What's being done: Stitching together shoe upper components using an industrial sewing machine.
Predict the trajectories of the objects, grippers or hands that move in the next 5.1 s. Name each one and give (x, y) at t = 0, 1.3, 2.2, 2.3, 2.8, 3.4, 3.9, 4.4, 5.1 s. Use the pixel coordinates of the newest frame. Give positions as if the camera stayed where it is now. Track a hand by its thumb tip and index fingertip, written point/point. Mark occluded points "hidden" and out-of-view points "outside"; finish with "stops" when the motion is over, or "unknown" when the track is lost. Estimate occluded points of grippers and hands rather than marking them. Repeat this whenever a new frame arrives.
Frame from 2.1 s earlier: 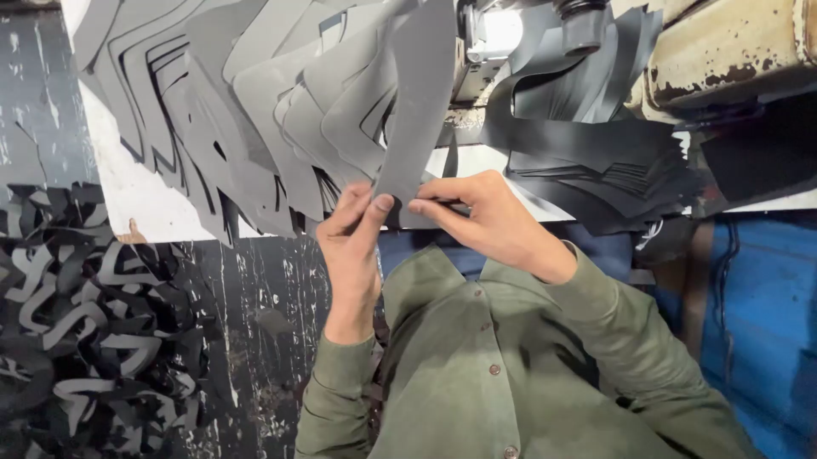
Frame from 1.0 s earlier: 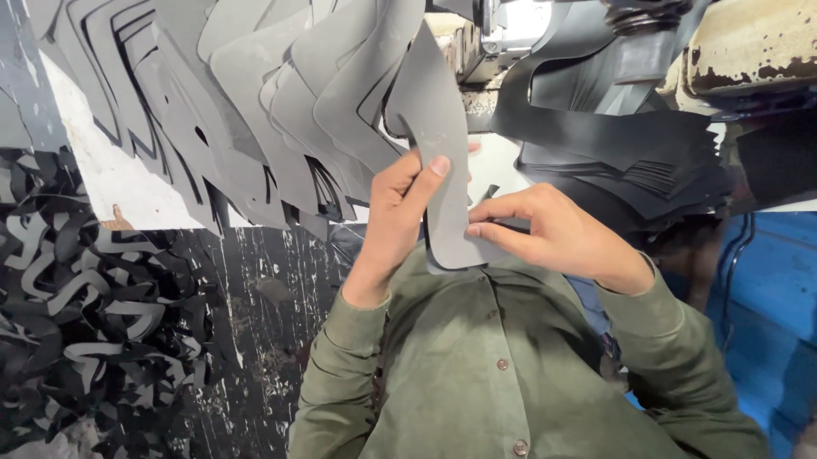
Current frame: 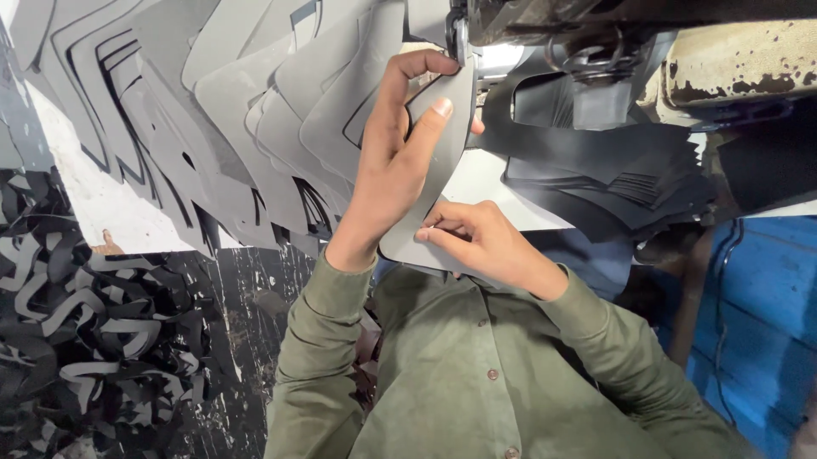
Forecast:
grey curved shoe panel with black layer: (428, 198) (417, 175) (434, 110) (432, 97) (465, 99) (440, 101) (432, 74) (404, 24) hidden
black curved shoe panel: (549, 143) (549, 143) hidden hidden hidden hidden hidden (508, 111) (490, 132)
left hand: (445, 107)/(449, 70) (443, 94)/(435, 45) (449, 161)/(430, 117) (449, 154)/(432, 111) (428, 70)/(417, 30) (429, 72)/(428, 41) (432, 93)/(427, 51) (427, 23)/(421, 13) (326, 130)/(300, 103)
right hand: (425, 238)/(426, 241) (435, 208)/(432, 202) (472, 138)/(471, 130) (481, 125)/(481, 117) (495, 103)/(530, 102) (460, 138)/(452, 137) (467, 103)/(454, 108) (513, 99)/(517, 97) (488, 166)/(492, 175)

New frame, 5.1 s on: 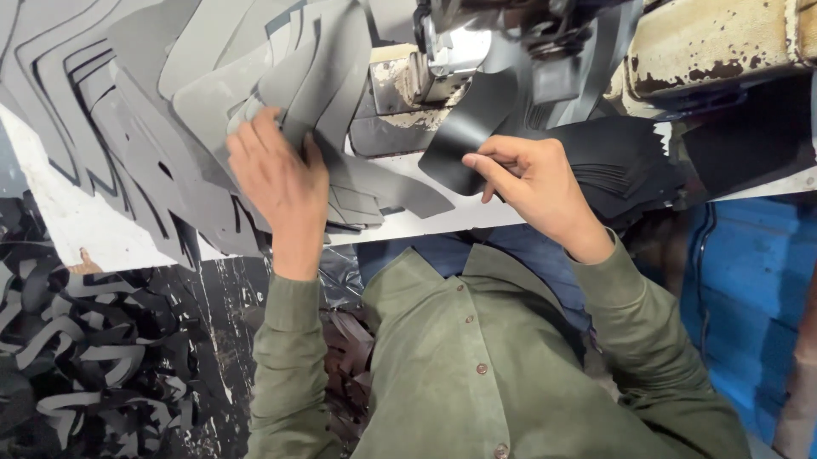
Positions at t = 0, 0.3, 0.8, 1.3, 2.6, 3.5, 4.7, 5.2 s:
grey curved shoe panel: (313, 115) (308, 151) (407, 148) (428, 229) (407, 167) (417, 104) (415, 115) (409, 99)
black curved shoe panel: (470, 131) (466, 118) (421, 157) (435, 226) (406, 170) (413, 111) (418, 121) (416, 108)
left hand: (306, 138)/(278, 113) (275, 173)/(280, 173) (388, 186)/(393, 174) (393, 153)/(419, 122) (425, 107)/(407, 44) (422, 121)/(396, 70) (413, 91)/(394, 56) (412, 123)/(402, 78)
right hand: (470, 165)/(475, 173) (468, 150)/(466, 152) (416, 197)/(413, 187) (463, 270)/(464, 266) (416, 221)/(411, 213) (459, 156)/(453, 143) (443, 149)/(434, 147) (443, 128)/(432, 130)

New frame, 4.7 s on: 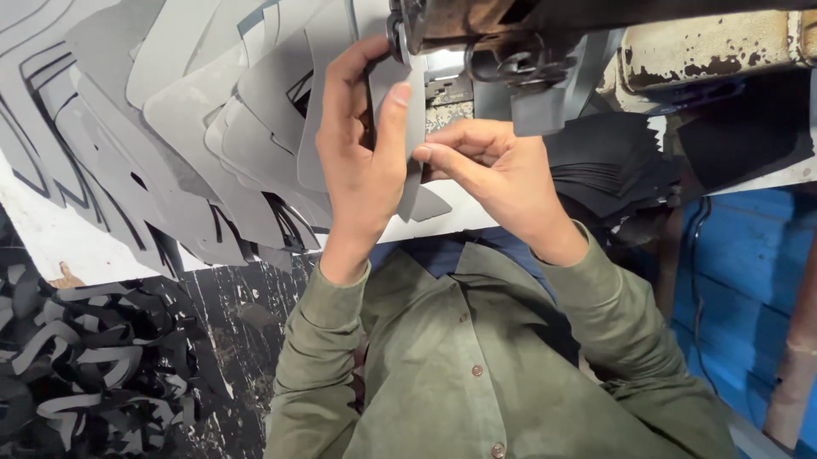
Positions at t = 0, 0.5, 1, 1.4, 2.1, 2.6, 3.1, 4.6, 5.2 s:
grey curved shoe panel: (403, 115) (397, 99) (374, 43) outside hidden hidden hidden hidden hidden
black curved shoe panel: (406, 121) (403, 108) (373, 46) hidden hidden hidden hidden hidden hidden
grey curved shoe panel: (314, 140) (314, 140) (314, 140) (338, 97) (364, 142) (411, 215) (405, 194) (400, 165) (405, 163)
black curved shoe panel: (568, 138) (568, 138) (568, 138) (514, 135) (375, 170) (413, 218) (405, 198) (403, 168) (405, 166)
left hand: (400, 91)/(380, 55) (400, 124)/(388, 78) (387, 44)/(387, 31) (355, 119)/(316, 95) (364, 207)/(365, 198) (375, 154)/(412, 127) (404, 135)/(403, 89) (413, 100)/(399, 49) (419, 96)/(402, 52)
right hand: (432, 150)/(423, 147) (431, 128)/(420, 131) (441, 100)/(421, 104) (527, 128)/(544, 113) (394, 215)/(390, 203) (447, 265)/(440, 260) (401, 247)/(395, 241) (407, 210)/(405, 207) (435, 193)/(429, 188)

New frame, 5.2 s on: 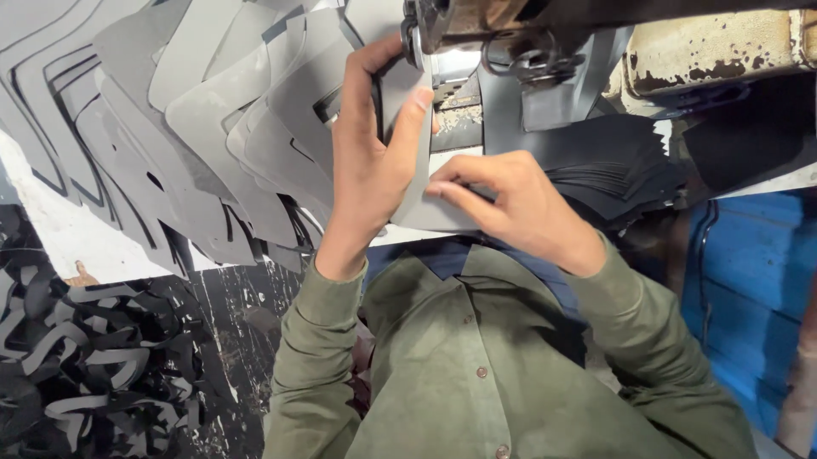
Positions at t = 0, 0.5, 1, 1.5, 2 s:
grey curved shoe panel: (411, 159) (408, 104) (413, 111) (444, 96) (416, 114)
black curved shoe panel: (411, 162) (408, 107) (413, 116) (444, 104) (418, 118)
left hand: (425, 92)/(408, 49) (411, 111)/(389, 67) (428, 159)/(409, 118) (407, 91)/(388, 49) (400, 87)/(387, 48)
right hand: (440, 190)/(434, 185) (442, 159)/(444, 147) (472, 138)/(476, 128) (502, 100)/(485, 82) (434, 142)/(426, 142)

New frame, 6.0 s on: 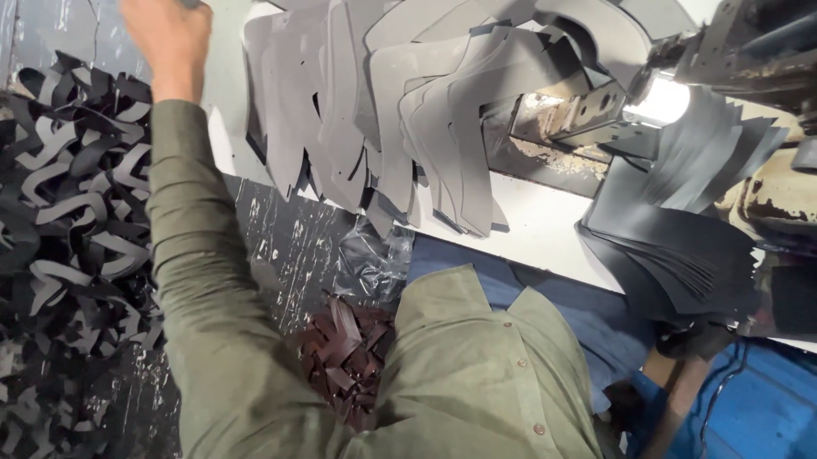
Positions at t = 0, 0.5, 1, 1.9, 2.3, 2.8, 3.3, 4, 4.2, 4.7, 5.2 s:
stack of grey shoe panels: hidden (216, 68) (403, 108) (425, 126) (476, 117) stops
grey curved shoe panel: hidden hidden hidden (379, 104) (447, 88) (434, 116) (503, 223) (534, 225) (540, 213) (536, 188) (549, 185)
black curved shoe panel: (632, 198) (632, 198) (632, 198) (603, 194) (594, 216) (544, 210) (467, 226) (490, 231) (499, 221) (489, 197) (500, 194)
left hand: (199, 9)/outside (213, 27)/outside (362, 96)/outside (389, 153)/(344, 106) (441, 138)/(407, 88) (406, 153)/(408, 156) (490, 184)/(520, 189) (575, 167)/(595, 138) (584, 159)/(596, 140) (592, 107)/(596, 90) (597, 138)/(603, 95)
right hand: (635, 448)/(651, 451) (640, 422)/(652, 426) (623, 358)/(640, 370) (654, 224)/(662, 224) (618, 259)/(615, 259) (580, 243)/(576, 236) (534, 285)/(519, 276) (511, 278)/(502, 272) (495, 254)/(489, 253) (507, 234)/(502, 231) (527, 232)/(524, 230)

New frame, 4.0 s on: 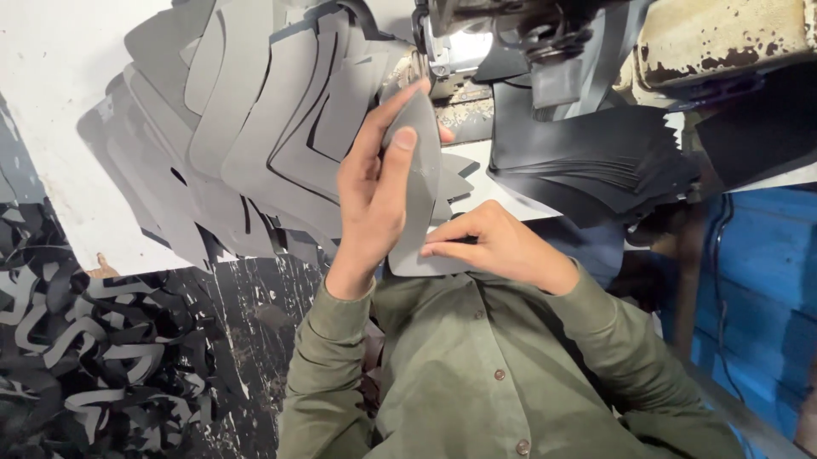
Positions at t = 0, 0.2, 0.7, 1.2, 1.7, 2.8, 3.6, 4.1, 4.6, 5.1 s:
grey curved shoe panel: (417, 198) (422, 180) (404, 158) (414, 151) (415, 149) (417, 105) (440, 98) (424, 110) (417, 116) (418, 96)
black curved shoe panel: (417, 201) (424, 186) (403, 168) (412, 160) (413, 157) (413, 114) (435, 106) (424, 119) (418, 123) (416, 105)
left hand: (407, 132)/(420, 88) (418, 116)/(421, 92) (407, 55)/(401, 35) (429, 84)/(411, 36) (433, 69)/(418, 26) (434, 149)/(409, 103) (413, 49)/(402, 15) (414, 81)/(397, 38) (415, 97)/(405, 50) (408, 102)/(402, 59)
right hand: (431, 252)/(425, 247) (413, 232)/(410, 231) (407, 212)/(404, 209) (420, 203)/(420, 201) (427, 197)/(423, 192) (452, 125)/(453, 116) (460, 106)/(460, 106) (446, 135)/(432, 131) stops

